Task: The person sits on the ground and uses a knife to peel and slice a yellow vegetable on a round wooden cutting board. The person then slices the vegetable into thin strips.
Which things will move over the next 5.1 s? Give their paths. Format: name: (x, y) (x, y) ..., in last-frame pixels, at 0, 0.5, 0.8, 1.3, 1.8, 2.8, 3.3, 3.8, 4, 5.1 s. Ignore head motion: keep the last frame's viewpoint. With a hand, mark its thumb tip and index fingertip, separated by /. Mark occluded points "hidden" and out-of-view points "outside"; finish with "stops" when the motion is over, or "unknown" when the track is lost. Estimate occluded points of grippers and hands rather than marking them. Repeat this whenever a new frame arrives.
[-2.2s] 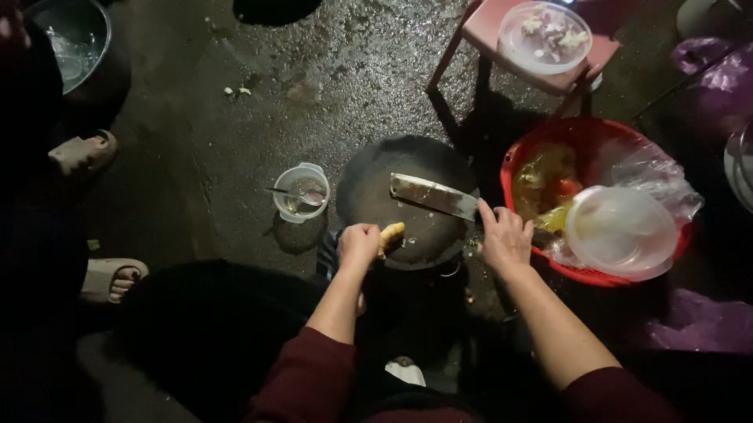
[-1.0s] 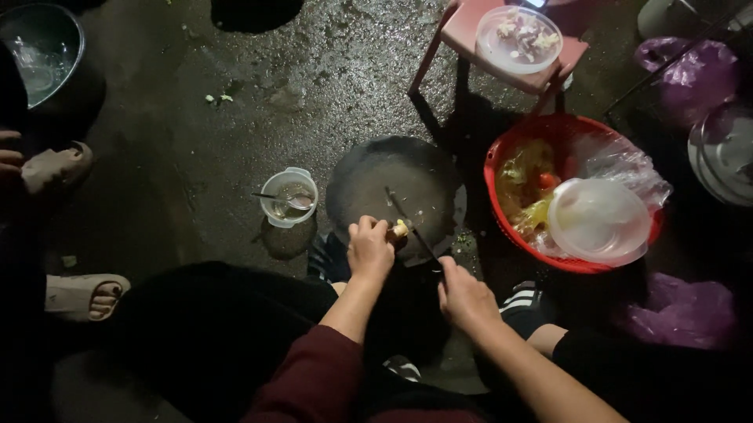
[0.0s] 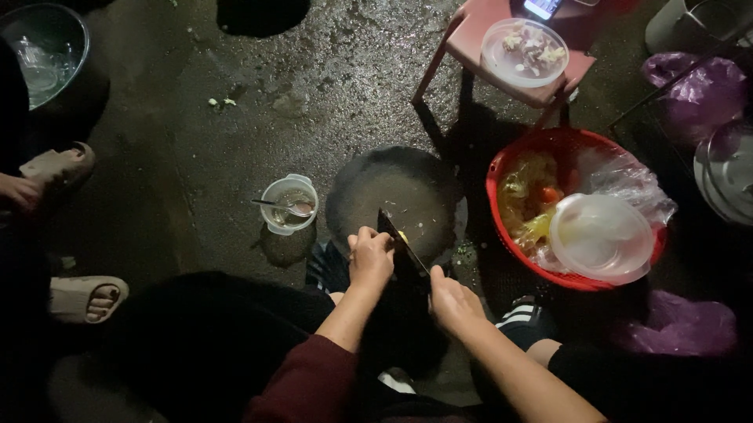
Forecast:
large kitchen knife: (405, 244) (417, 266) (415, 263) (402, 244) (407, 231) (401, 235) (398, 238) (446, 220) (452, 218) (417, 215)
yellow ginger root: (391, 240) (392, 244) (394, 242) (388, 244) (379, 225) (393, 238) (396, 230) (400, 221) (404, 222) (439, 230)
left hand: (392, 254)/(390, 246) (379, 256)/(384, 250) (379, 253)/(387, 247) (388, 257)/(385, 244) (374, 220)/(379, 219) (400, 252)/(401, 226) (394, 256)/(396, 226) (401, 220)/(393, 204) (407, 227)/(399, 196) (427, 252)/(418, 235)
right hand: (431, 272)/(436, 299) (443, 305)/(445, 297) (444, 309)/(443, 300) (427, 293)/(432, 284) (419, 272)/(418, 243) (420, 275)/(421, 249) (418, 278)/(418, 254) (453, 247)/(444, 230) (456, 253)/(448, 230) (429, 268)/(441, 235)

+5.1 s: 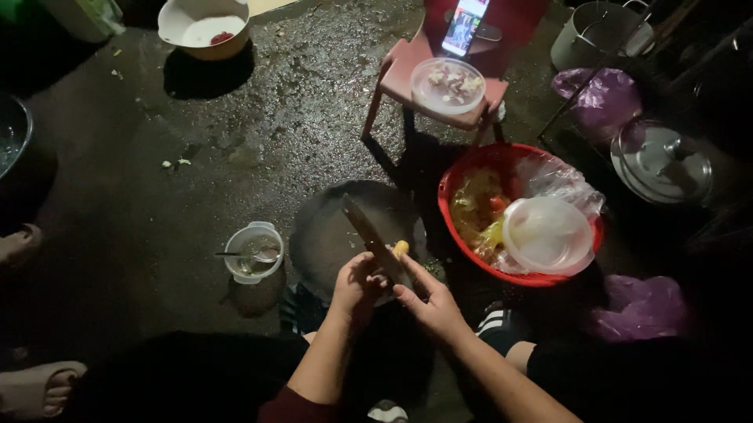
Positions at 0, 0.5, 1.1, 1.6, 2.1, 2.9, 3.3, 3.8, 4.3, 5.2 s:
large kitchen knife: (374, 240) (361, 254) (361, 255) (365, 254) (382, 262) (451, 275) (411, 266) (421, 261) stops
yellow ginger root: (398, 250) (377, 248) (382, 245) (385, 251) (405, 257) (416, 279) (422, 284) (408, 291) (413, 281) (414, 287)
left hand: (389, 273)/(379, 258) (388, 256)/(383, 255) (357, 288)/(353, 282) (390, 276)/(385, 264) (405, 283)/(402, 264) (415, 274)/(428, 269) (422, 281)/(424, 285) (410, 284)/(413, 292) (420, 280)/(426, 284) (413, 277)/(421, 291)
right hand: (392, 288)/(400, 255) (387, 297)/(393, 260) (389, 298)/(392, 259) (390, 296)/(395, 258) (404, 308)/(411, 271) (474, 310)/(455, 301) (425, 309)/(426, 274) (445, 291)/(430, 281) (443, 303)/(440, 277) (443, 291)/(439, 274)

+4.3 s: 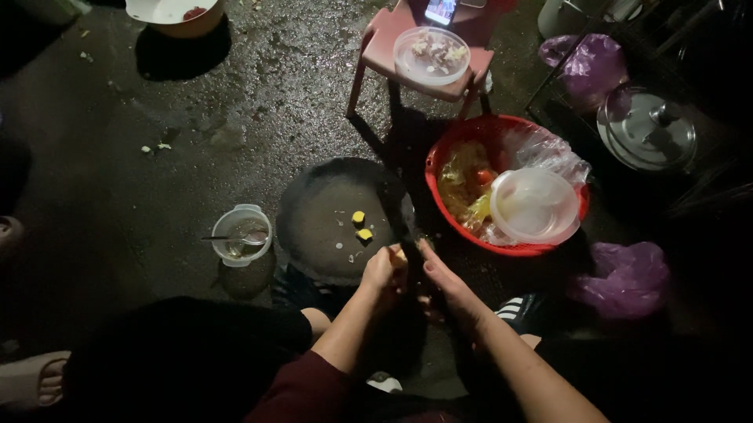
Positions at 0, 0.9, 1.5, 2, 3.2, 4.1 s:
large kitchen knife: (406, 233) (406, 230) (413, 246) (417, 247) (390, 241) (393, 238)
left hand: (402, 250)/(409, 254) (396, 248)/(405, 262) (398, 253)/(401, 265) (394, 251)/(391, 270) (396, 253)/(396, 270) (396, 251)/(387, 270)
right hand: (424, 270)/(422, 246) (424, 259)/(422, 244) (438, 258)/(427, 274) (430, 259)/(418, 265) (412, 271)/(413, 254) (417, 265)/(412, 256)

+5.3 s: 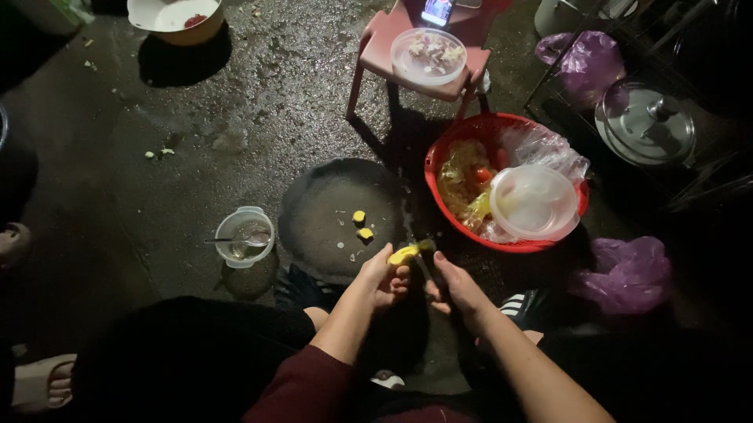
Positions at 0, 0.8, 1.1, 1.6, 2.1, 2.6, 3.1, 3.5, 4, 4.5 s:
large kitchen knife: (418, 244) (400, 233) (418, 241) (419, 241) (394, 237) (424, 240) (396, 237) (422, 243) (423, 237) (396, 238)
left hand: (394, 243)/(408, 261) (406, 240)/(403, 262) (399, 248)/(405, 268) (401, 245)/(409, 262) (399, 248)/(405, 271) (409, 253)/(413, 269) (407, 251)/(407, 267) (401, 254)/(410, 268) (401, 251)/(411, 271) (410, 240)/(409, 262)
right hand: (436, 256)/(424, 265) (417, 262)/(415, 251) (433, 255)/(423, 278) (440, 262)/(428, 272) (409, 263)/(415, 245) (443, 256)/(429, 270) (418, 268)/(418, 253) (442, 260)/(427, 281) (436, 257)/(425, 280) (406, 266)/(402, 254)

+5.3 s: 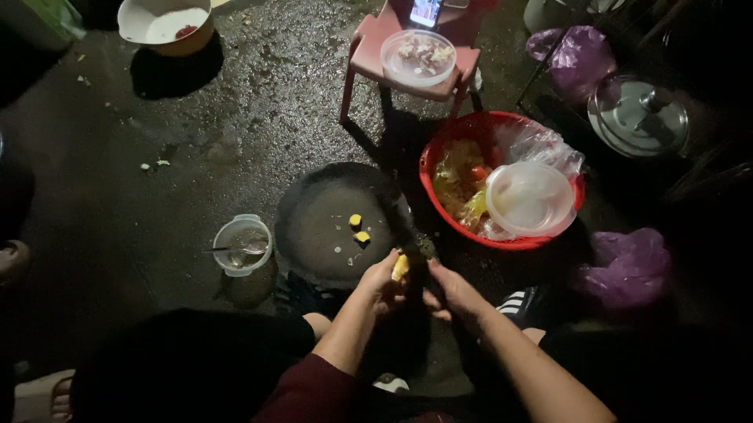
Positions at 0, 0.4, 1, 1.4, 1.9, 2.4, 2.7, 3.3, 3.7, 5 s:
large kitchen knife: (416, 246) (391, 243) (418, 239) (389, 250) (411, 243) (412, 243) (383, 249) (423, 250) (392, 250) (425, 239)
yellow ginger root: (400, 268) (396, 270) (398, 268) (394, 270) (406, 266) (401, 263) (404, 256) (417, 268) (406, 260) (405, 256)
left hand: (401, 251)/(404, 271) (402, 254)/(405, 264) (401, 261)/(406, 265) (411, 267)/(418, 264) (407, 258)/(405, 271) (402, 250)/(403, 262) (403, 258)/(399, 261) (421, 278)/(422, 274) (397, 267)/(397, 255) (405, 242)/(411, 256)
right hand: (431, 264)/(417, 277) (417, 270)/(411, 253) (429, 270)/(418, 276) (423, 273)/(412, 256) (422, 264)/(416, 251) (423, 258)/(422, 252) (406, 284)/(417, 261) (429, 257)/(434, 246) (412, 282)/(423, 261) (439, 256)/(428, 258)

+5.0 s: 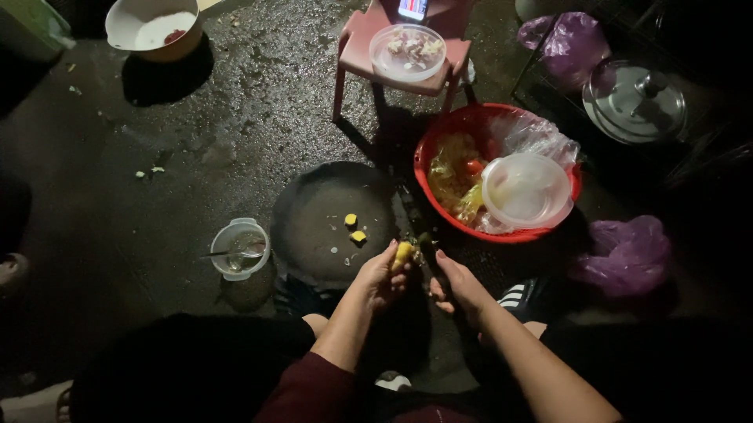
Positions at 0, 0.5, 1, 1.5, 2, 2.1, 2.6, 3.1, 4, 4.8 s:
left hand: (402, 239)/(409, 254) (392, 242)/(386, 245) (416, 254)/(399, 250) (411, 256)/(397, 248) (410, 256)/(395, 251) (412, 255)/(396, 251) (407, 252)/(392, 252) (412, 252)/(399, 257) (405, 248)/(402, 252) (412, 253)/(405, 251)
right hand: (437, 253)/(426, 255) (448, 254)/(434, 267) (443, 246)/(431, 291) (444, 245)/(437, 286) (443, 247)/(429, 283) (445, 249)/(424, 282) (441, 249)/(427, 287) (443, 256)/(426, 268) (430, 257)/(417, 250) (440, 257)/(431, 263)

